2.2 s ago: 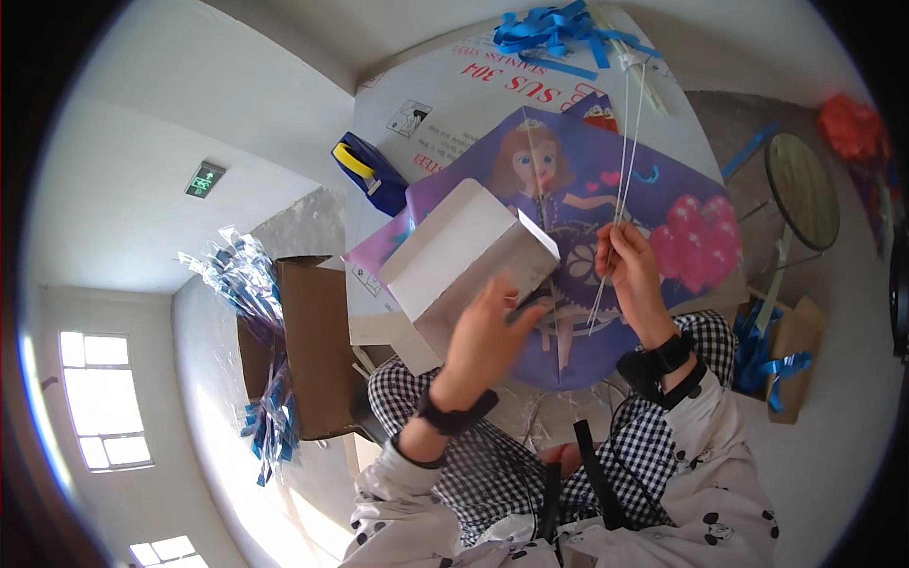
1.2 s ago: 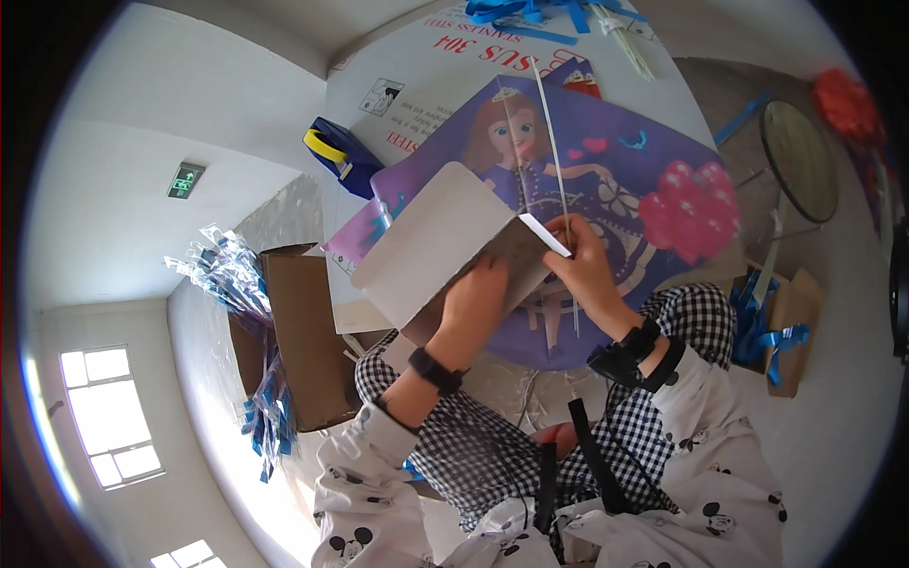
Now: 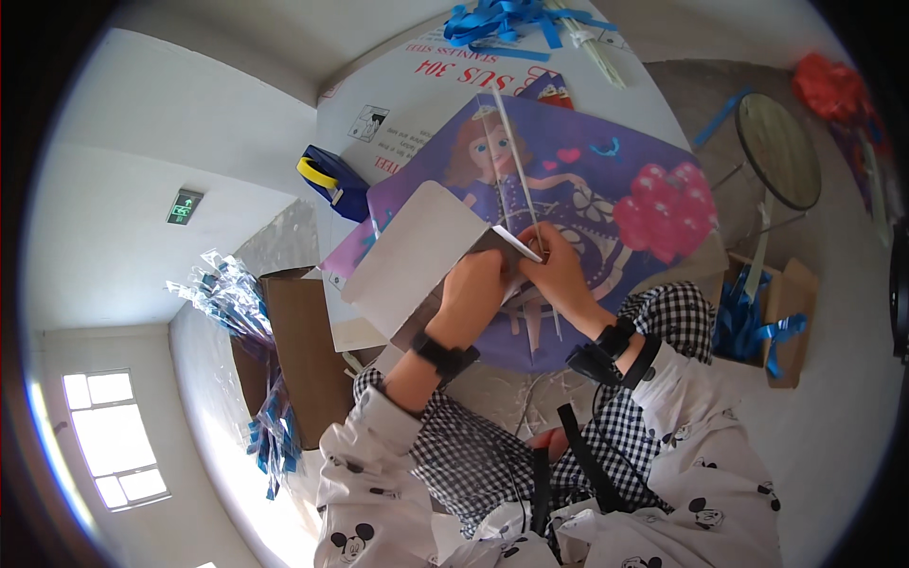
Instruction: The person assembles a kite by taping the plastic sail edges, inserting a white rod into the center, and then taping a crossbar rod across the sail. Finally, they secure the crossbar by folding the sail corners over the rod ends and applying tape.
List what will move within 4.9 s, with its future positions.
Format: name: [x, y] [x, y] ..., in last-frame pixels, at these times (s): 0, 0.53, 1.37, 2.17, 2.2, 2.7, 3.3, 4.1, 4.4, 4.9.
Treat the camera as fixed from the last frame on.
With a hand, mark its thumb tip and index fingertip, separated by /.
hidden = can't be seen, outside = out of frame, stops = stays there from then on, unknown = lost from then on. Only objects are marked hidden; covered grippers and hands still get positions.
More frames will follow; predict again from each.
small white cardboard box: [438, 270] [492, 121] [397, 105] [397, 105] [397, 105] [397, 105] hidden hidden hidden hidden
thin white kite rod: [528, 202] [610, 119] [511, 300] [600, 489] [597, 490] [596, 514] [593, 507] [592, 508] [590, 509] [585, 502]
thin white kite rod: [531, 210] [611, 122] [510, 306] [595, 517] [593, 518] [606, 526] [585, 535] [596, 533] [599, 531] [591, 528]
small white plastic connector: hidden hidden hidden hidden hidden [472, 507] [479, 499] [490, 509] [493, 501] [487, 485]
left hand: [501, 275]/[498, 265] [398, 288]/[397, 286] [410, 289]/[417, 285] [497, 488]/[502, 484] [495, 491]/[502, 487] [465, 510]/[470, 503] [479, 501]/[476, 494] [496, 505]/[481, 505] [496, 500]/[482, 501] [486, 484]/[479, 482]
right hand: [523, 260]/[524, 244] [582, 123]/[588, 122] [533, 326]/[530, 322] [615, 504]/[618, 503] [612, 505]/[615, 503] [610, 530]/[615, 528] [609, 525]/[615, 524] [615, 523]/[619, 523] [614, 523]/[618, 523] [609, 517]/[613, 520]

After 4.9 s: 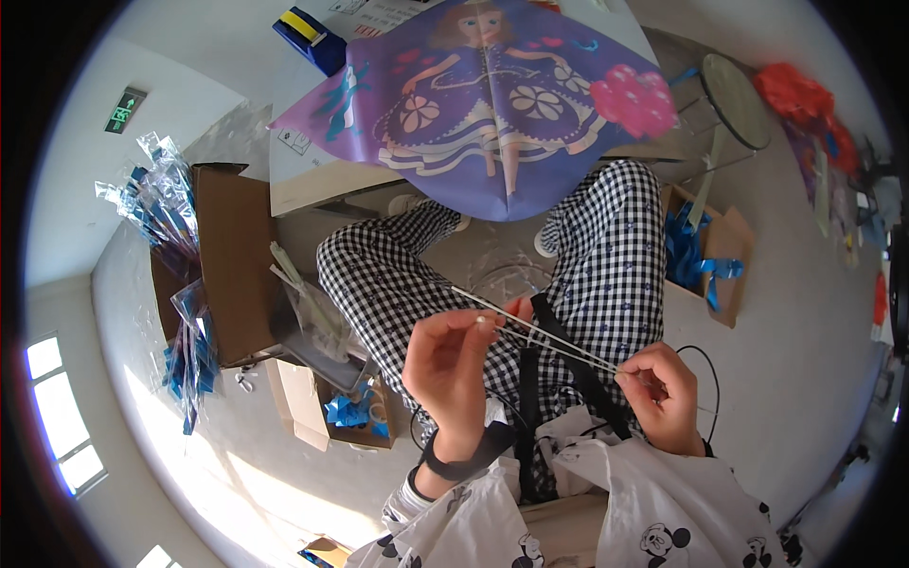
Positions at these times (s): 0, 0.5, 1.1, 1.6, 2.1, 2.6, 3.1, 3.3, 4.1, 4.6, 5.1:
thin white kite rod: [589, 355] [605, 340] [601, 354] stops
thin white kite rod: [615, 372] [620, 352] [625, 359] [626, 360] [627, 361] [630, 361] [628, 370] stops
small white plastic connector: [481, 319] [471, 299] [456, 308] [457, 314] [457, 310] [471, 313] [460, 313] [460, 312] [454, 304] [461, 302] [462, 300]
left hand: [479, 318]/[470, 316] [466, 307]/[466, 294] [452, 313]/[463, 298] [456, 316]/[464, 300] [454, 314]/[462, 298] [470, 321]/[462, 309] [462, 323]/[456, 313] [460, 321]/[454, 310] [438, 308]/[443, 298] [445, 312]/[450, 298] [448, 312]/[451, 302]
right hand: [620, 373]/[628, 372] [625, 358]/[632, 356] [636, 364]/[639, 363] [635, 365]/[640, 365] [636, 366]/[638, 366] [638, 366]/[641, 367] [639, 373]/[641, 374] stops

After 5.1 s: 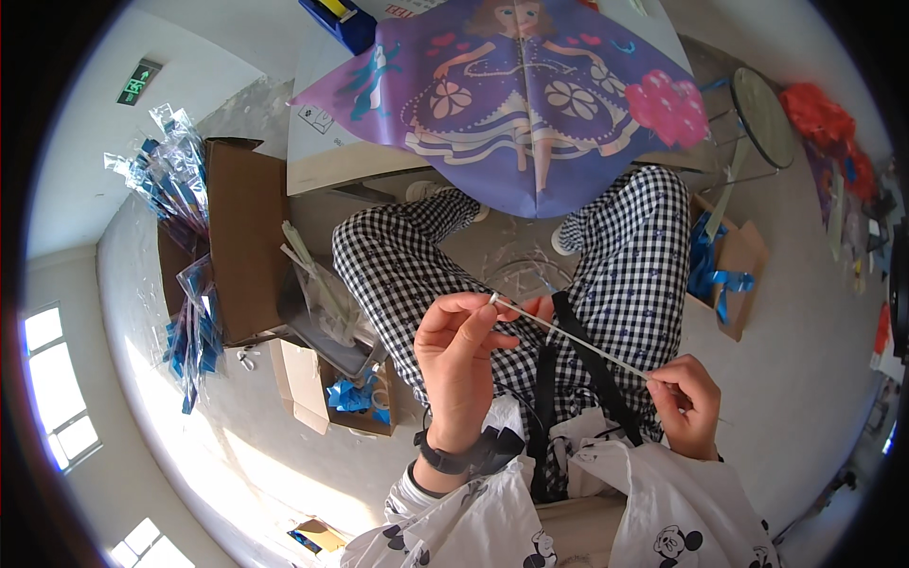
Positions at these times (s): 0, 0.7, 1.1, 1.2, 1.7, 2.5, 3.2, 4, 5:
thin white kite rod: [625, 366] [631, 367] [633, 374] [637, 368] [614, 347] hidden hidden hidden [759, 307]
thin white kite rod: [645, 376] [648, 375] [649, 380] [654, 376] [634, 358] hidden hidden hidden [759, 307]
small white plastic connector: [493, 298] [501, 303] [498, 301] [505, 300] [546, 315] hidden hidden hidden hidden
left hand: [477, 310]/[481, 300] [492, 318]/[489, 308] [491, 316]/[488, 306] [490, 315]/[490, 306] [533, 331]/[529, 319] unknown
right hand: [651, 380]/[653, 379] [656, 381]/[658, 376] [656, 385]/[658, 378] [660, 383]/[662, 375] [641, 364]/[642, 356] [705, 306]/[705, 309] [738, 328]/[738, 341] [735, 317]/[721, 323] [737, 319]/[736, 321]

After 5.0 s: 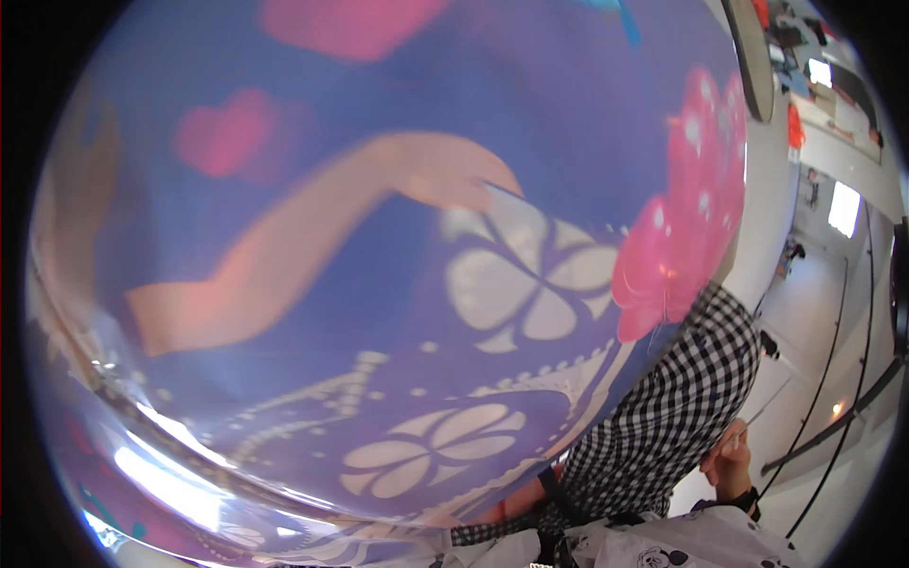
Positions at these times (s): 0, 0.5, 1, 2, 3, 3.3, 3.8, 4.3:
thin white kite rod: [747, 425] [733, 434] [719, 443] [688, 431] outside outside outside outside
thin white kite rod: [747, 425] [733, 436] [719, 446] [691, 447] outside outside outside outside
left hand: [335, 235]/[344, 238] [342, 288]/[343, 291] [359, 297]/[357, 298] [482, 342]/[475, 341] outside outside outside outside
right hand: [722, 446]/[720, 444] [716, 450]/[707, 452] [707, 448]/[695, 460] [696, 440]/[683, 447] outside/[615, 566] outside outside outside

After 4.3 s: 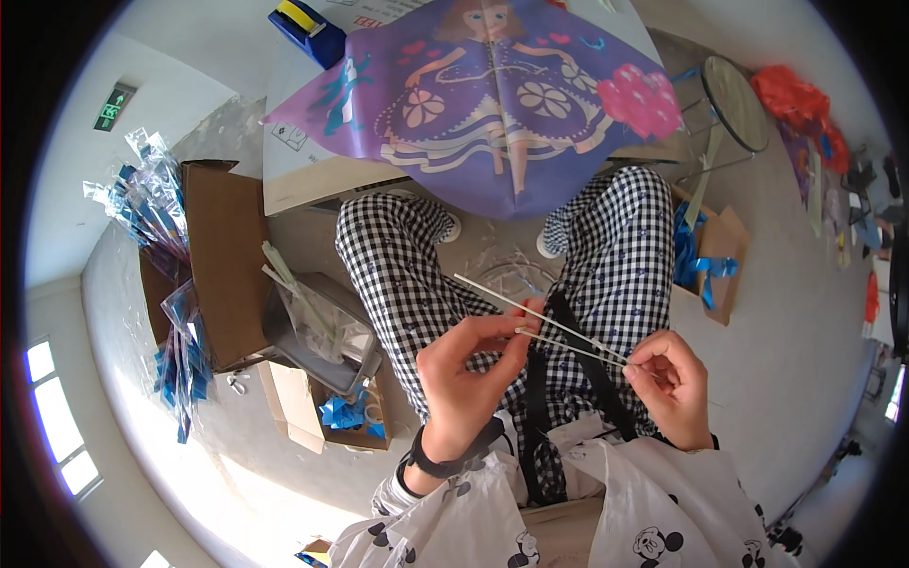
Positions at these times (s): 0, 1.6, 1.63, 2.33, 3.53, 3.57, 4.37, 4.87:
thin white kite rod: [596, 345] [589, 326] [590, 329] [590, 289] [573, 16] [575, 24] [591, 65] [612, 71]
thin white kite rod: [628, 366] [626, 343] [627, 343] [619, 314] [606, 27] stops
small white plastic connector: [598, 346] [589, 323] [590, 326] [583, 281] [558, 21] [557, 18] [557, 46] hidden
left hand: [518, 336]/[515, 324] [506, 312]/[505, 302] [505, 314]/[504, 304] [511, 279]/[511, 272] [506, 186]/[487, 138] [512, 169]/[492, 128] [543, 35]/[545, 44] [559, 57]/[541, 41]
right hand: [627, 368]/[638, 363] [631, 342]/[640, 339] [633, 340]/[641, 338] [615, 310]/[623, 302] [590, 19]/[591, 17] [592, 25]/[593, 23] [572, 57]/[579, 47] [592, 65]/[601, 60]

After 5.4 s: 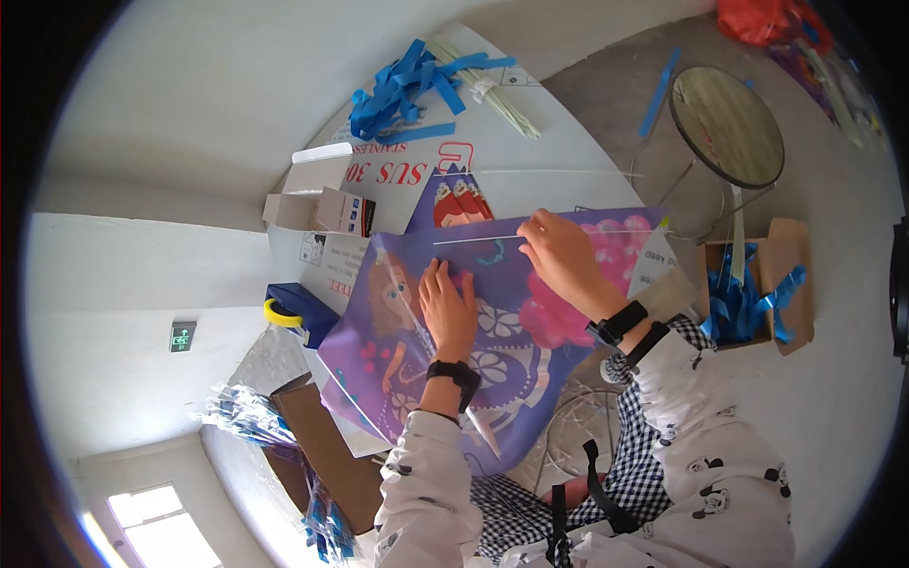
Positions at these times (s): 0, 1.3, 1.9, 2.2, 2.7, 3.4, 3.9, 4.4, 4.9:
right hand: [527, 249]/[531, 240] [535, 244]/[536, 231] [538, 237]/[539, 230] [544, 235]/[542, 230] [540, 236]/[537, 228] [552, 227]/[550, 220] [561, 226]/[555, 218] stops

